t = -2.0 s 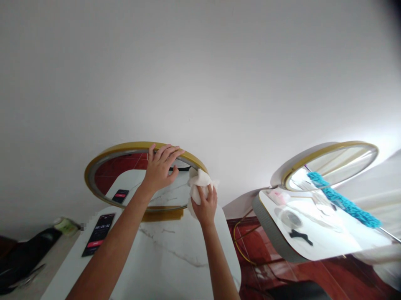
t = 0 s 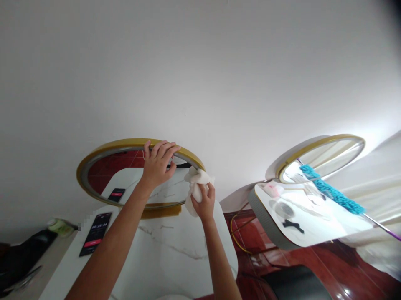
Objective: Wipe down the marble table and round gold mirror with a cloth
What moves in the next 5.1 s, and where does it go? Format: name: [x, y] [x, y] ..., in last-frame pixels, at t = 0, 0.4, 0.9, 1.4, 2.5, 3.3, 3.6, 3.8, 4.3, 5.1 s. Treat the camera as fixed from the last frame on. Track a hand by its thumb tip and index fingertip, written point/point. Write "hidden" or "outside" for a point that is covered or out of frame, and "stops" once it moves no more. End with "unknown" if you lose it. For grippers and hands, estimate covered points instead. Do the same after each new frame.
white cloth: [199, 186] [190, 170] [198, 186] [198, 190] [174, 203] [164, 204] [163, 197] [163, 186] [159, 207] [153, 197]
left hand: [174, 161]/[181, 148] [173, 162]/[180, 148] [170, 184]/[176, 173] [165, 212]/[164, 209] unknown
right hand: [195, 194]/[199, 183] [186, 183]/[187, 170] [193, 197]/[196, 184] [193, 199]/[195, 187] [175, 217]/[171, 205] [165, 217]/[161, 206] [162, 213]/[157, 202] [159, 202]/[155, 191] [159, 221]/[156, 208] [152, 213]/[149, 202]

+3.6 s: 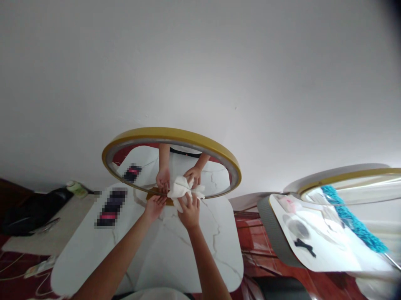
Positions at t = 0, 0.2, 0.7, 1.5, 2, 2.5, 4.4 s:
white cloth: [184, 192] [190, 183] [177, 200] [174, 190] [172, 184] [171, 190] [141, 182]
left hand: [160, 198]/[160, 196] [157, 197]/[157, 195] [155, 197]/[155, 194] [155, 197]/[155, 194] stops
right hand: [181, 208]/[178, 196] [183, 199]/[182, 188] [176, 214]/[174, 200] [171, 207]/[170, 194] [170, 203]/[169, 189] [170, 207]/[167, 195] [139, 202]/[136, 185]

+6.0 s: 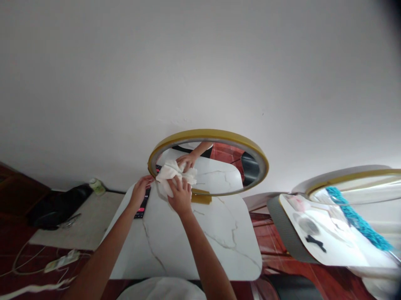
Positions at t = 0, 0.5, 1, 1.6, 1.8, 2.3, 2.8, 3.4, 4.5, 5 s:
white cloth: [170, 177] [169, 182] [172, 165] [173, 188] [179, 178] [201, 159] [176, 161] [231, 168] [243, 170] [241, 168]
left hand: [149, 179]/[152, 176] [148, 173]/[149, 166] [147, 174]/[149, 167] [146, 171]/[148, 165] [143, 164]/[143, 154] [158, 150]/[166, 140] [159, 150]/[166, 139] [163, 151]/[168, 139] [230, 158]/[241, 137] [222, 157]/[239, 137]
right hand: [170, 195]/[168, 179] [169, 198]/[167, 184] [168, 185]/[168, 169] [172, 202]/[170, 187] [176, 196]/[177, 180] [192, 174]/[198, 157] [179, 180]/[168, 166] [222, 178]/[230, 167] [233, 180]/[239, 169] [234, 180]/[238, 169]

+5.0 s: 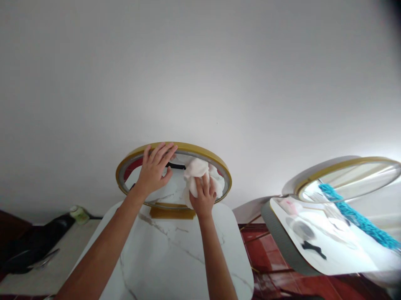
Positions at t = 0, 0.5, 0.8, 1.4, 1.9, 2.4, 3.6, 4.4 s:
white cloth: [199, 176] [189, 174] [189, 174] [191, 175] [200, 178] [182, 173] [199, 174] [183, 172]
right hand: [195, 189]/[196, 177] [185, 189]/[185, 175] [186, 190]/[185, 176] [185, 190]/[187, 177] [194, 190]/[197, 179] [178, 189]/[178, 175] [194, 185]/[197, 174] [178, 188]/[180, 173]

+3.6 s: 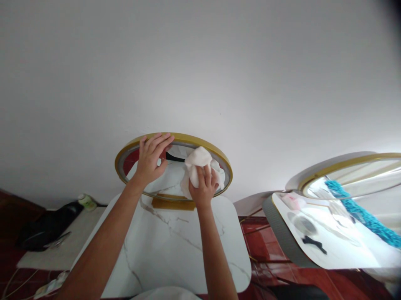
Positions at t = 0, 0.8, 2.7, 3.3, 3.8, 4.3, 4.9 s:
white cloth: [199, 166] [182, 164] [203, 172] [203, 171] [199, 172] [203, 169] [186, 165]
right hand: [193, 177]/[196, 166] [177, 179]/[178, 165] [195, 181]/[202, 171] [195, 180]/[202, 171] [192, 180]/[199, 170] [190, 178]/[196, 167] [179, 178]/[183, 166]

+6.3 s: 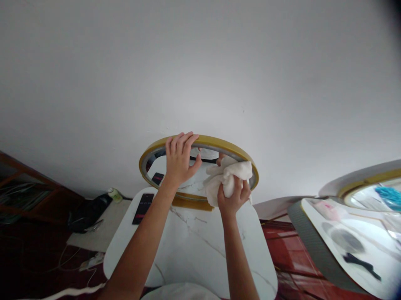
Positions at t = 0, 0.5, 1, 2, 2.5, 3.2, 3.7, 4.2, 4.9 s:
white cloth: [232, 178] [213, 170] [226, 185] [201, 235] [177, 236] [189, 227] [192, 226] [188, 248] [185, 226]
left hand: [201, 154]/[197, 136] [201, 154]/[197, 136] [197, 156]/[195, 136] [152, 218]/[152, 208] [166, 247]/[172, 232] [178, 229]/[180, 219] [182, 228]/[182, 219] unknown
right hand: [223, 184]/[236, 175] [205, 183]/[209, 173] [219, 195]/[228, 186] [199, 249]/[193, 230] [175, 262]/[171, 236] [191, 238]/[187, 219] [194, 237]/[192, 216] [193, 258]/[186, 248] [184, 239]/[185, 217]

